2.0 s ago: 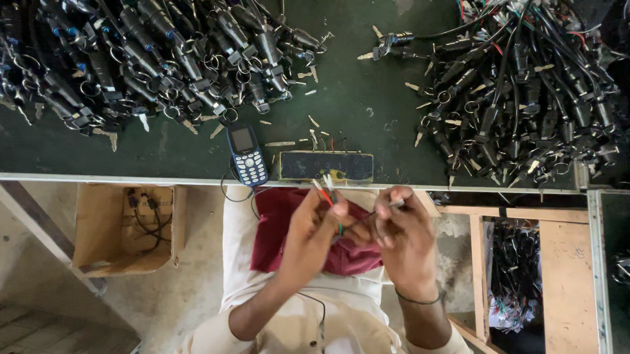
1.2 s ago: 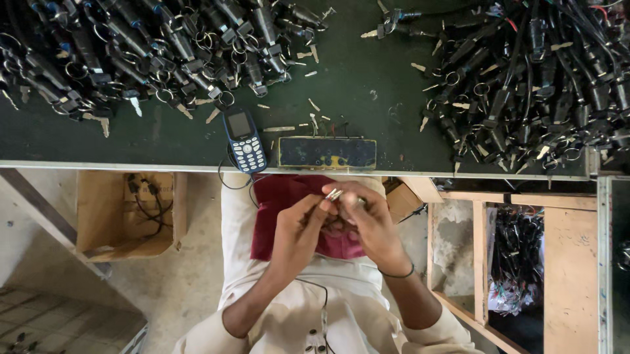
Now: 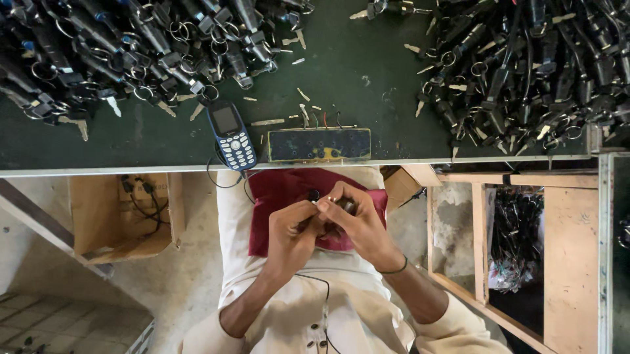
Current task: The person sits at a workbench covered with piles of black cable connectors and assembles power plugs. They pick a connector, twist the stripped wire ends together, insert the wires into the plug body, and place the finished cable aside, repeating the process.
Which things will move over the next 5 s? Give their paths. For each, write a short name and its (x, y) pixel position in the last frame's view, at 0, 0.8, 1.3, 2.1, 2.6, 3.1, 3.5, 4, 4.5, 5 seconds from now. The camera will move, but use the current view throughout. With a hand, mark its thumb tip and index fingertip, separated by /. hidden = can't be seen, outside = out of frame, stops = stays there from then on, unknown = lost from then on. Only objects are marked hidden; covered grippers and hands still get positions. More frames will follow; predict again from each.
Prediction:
black ignition switch with cable: (320, 206) (323, 215) (324, 207) (315, 196) (328, 195) (331, 207) (330, 208) (329, 209) stops
left hand: (321, 215)/(321, 219) (320, 217)/(325, 222) (324, 210)/(324, 211) (316, 191)/(323, 193) (330, 175)/(333, 184) (330, 173)/(328, 180) (330, 174)/(328, 183) (329, 175)/(324, 186) (326, 174)/(324, 176) (327, 172)/(325, 176)
right hand: (323, 202)/(330, 206) (330, 215)/(315, 198) (333, 200)/(320, 194) (349, 210)/(336, 184) (371, 183)/(356, 189) (343, 184)/(341, 197) (347, 180)/(343, 194) (346, 180)/(341, 193) (340, 179)/(336, 191) (341, 175)/(335, 186)

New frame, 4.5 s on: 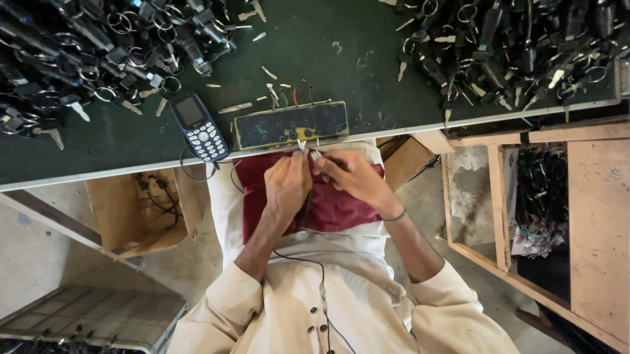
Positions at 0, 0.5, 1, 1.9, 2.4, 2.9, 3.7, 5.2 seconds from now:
left hand: (306, 155)/(303, 158) (306, 154)/(304, 158) (306, 153)/(304, 161) (306, 152)/(303, 159) (301, 152)/(300, 155) (289, 170)/(288, 174) (292, 161)/(292, 165) (284, 153)/(285, 164)
right hand: (321, 159)/(319, 172) (321, 155)/(318, 167) (320, 158)/(316, 171) (321, 154)/(313, 162) (320, 146)/(314, 159) (305, 156)/(302, 160) (308, 152)/(306, 156) (306, 194)/(304, 191)

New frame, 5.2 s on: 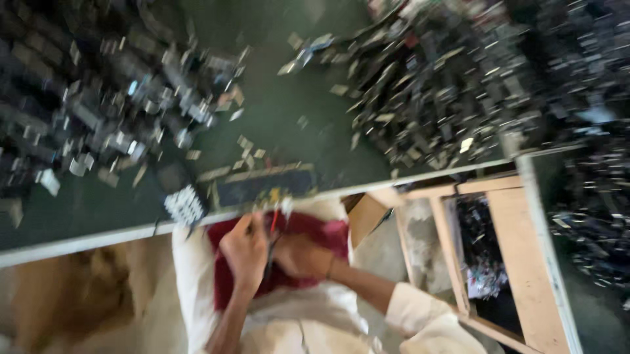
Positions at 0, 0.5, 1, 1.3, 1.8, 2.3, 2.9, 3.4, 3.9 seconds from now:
black ignition switch with cable: (273, 251) (269, 246) (298, 261) (303, 261) (307, 249) (291, 254) (281, 245) (274, 237) (282, 274)
keys on a ring: hidden (285, 254) (323, 264) (326, 261) (354, 218) (314, 254) (319, 243) (303, 234) (320, 268)
left hand: (258, 213)/(259, 223) (247, 209)/(256, 215) (294, 276)/(306, 246) (305, 274)/(303, 256) (315, 261)/(309, 238) (303, 259)/(298, 243) (289, 255)/(288, 235) (278, 255)/(272, 228) (294, 290)/(290, 261)
right hand: (278, 252)/(275, 249) (291, 260)/(282, 243) (322, 267)/(316, 261) (330, 266)/(330, 259) (354, 202)/(362, 191) (313, 239)/(296, 223) (306, 230)/(307, 216) (291, 224)/(289, 204) (314, 269)/(301, 214)

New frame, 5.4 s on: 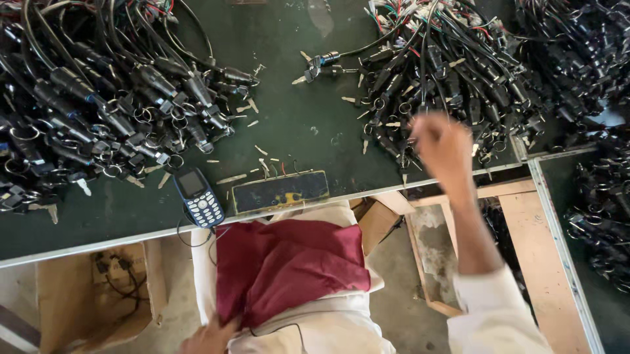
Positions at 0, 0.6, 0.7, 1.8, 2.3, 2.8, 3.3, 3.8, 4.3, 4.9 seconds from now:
black ignition switch with cable: (329, 59) (354, 95) (356, 114) (280, 222) (297, 231) (287, 237) (304, 236) (319, 242) (305, 242) (290, 239)
black ignition switch with cable: hidden hidden (377, 93) (351, 97) (358, 125) stops
keys on a ring: (311, 72) (333, 123) (340, 143) hidden hidden hidden hidden hidden hidden hidden
left hand: (230, 328)/(235, 311) (267, 312)/(277, 278) (264, 309)/(275, 277) (281, 203)/(298, 200) (301, 218)/(309, 228) (287, 215)/(293, 209) (309, 230)/(317, 225) (320, 240)/(330, 241) (307, 241)/(313, 236) (293, 232)/(301, 230)
right hand: (414, 131)/(410, 129) (342, 92)/(356, 98) (354, 107)/(364, 107) (344, 107)/(349, 97) (304, 210)/(292, 200) (310, 237)/(300, 233) (333, 229)/(325, 229) (347, 231)/(350, 210) (329, 227)/(316, 206) (325, 223)/(312, 211)

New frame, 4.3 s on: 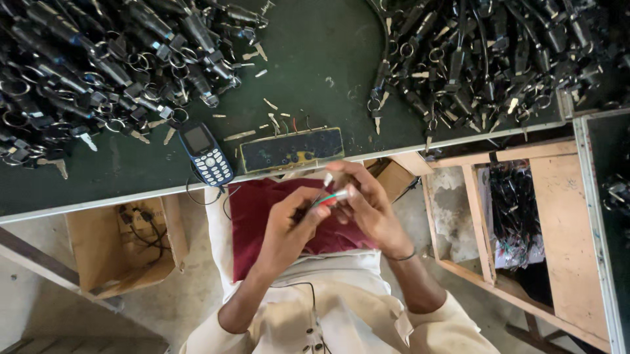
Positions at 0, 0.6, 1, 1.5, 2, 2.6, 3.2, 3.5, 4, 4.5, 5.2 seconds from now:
black ignition switch with cable: (317, 205) (301, 201) (304, 204) (301, 207) (301, 210) (303, 214) (300, 222) (304, 221) (308, 219) stops
left hand: (319, 204)/(325, 198) (304, 194)/(313, 192) (315, 203)/(313, 206) (306, 203)/(306, 201) (312, 207)/(309, 209) (312, 211)/(312, 215) (300, 193)/(304, 200) (304, 179)/(307, 186) (305, 178)/(302, 179) (306, 178)/(303, 179) (304, 175)/(300, 172)
right hand: (343, 190)/(329, 167) (338, 185)/(325, 173) (320, 187)/(320, 190) (315, 195)/(319, 198) (320, 198)/(321, 198) (311, 193)/(308, 194) (331, 195)/(320, 185) (339, 184)/(329, 182) (341, 181)/(330, 181) (341, 179)/(330, 180) (325, 177)/(321, 192)

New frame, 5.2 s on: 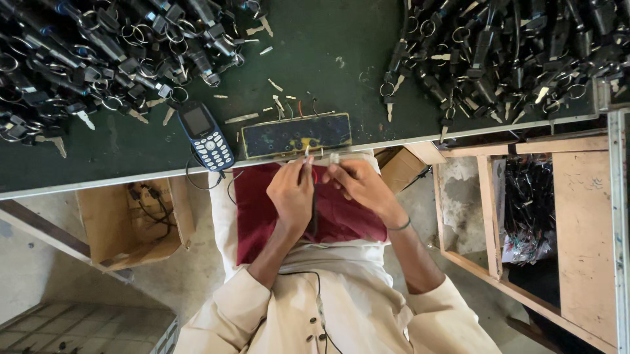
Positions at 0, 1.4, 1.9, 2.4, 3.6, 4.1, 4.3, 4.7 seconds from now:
black ignition switch with cable: (314, 208) (311, 208) (313, 208) (311, 208) (330, 204) (340, 212) (322, 205) (324, 202)
keys on a ring: hidden hidden hidden hidden hidden (361, 209) (473, 150) (377, 168)
left hand: (309, 162)/(305, 159) (297, 165)/(300, 170) (296, 167)/(297, 170) (293, 167)/(296, 179) (272, 176)/(280, 171) (340, 225)/(335, 213) (333, 215)/(329, 199) (336, 214)/(328, 190)
right hand: (330, 165)/(326, 180) (311, 160)/(308, 165) (311, 160)/(308, 165) (312, 159)/(307, 163) (341, 210)/(342, 202) (372, 217)/(371, 210) (443, 164)/(433, 150) (360, 177)/(368, 165)

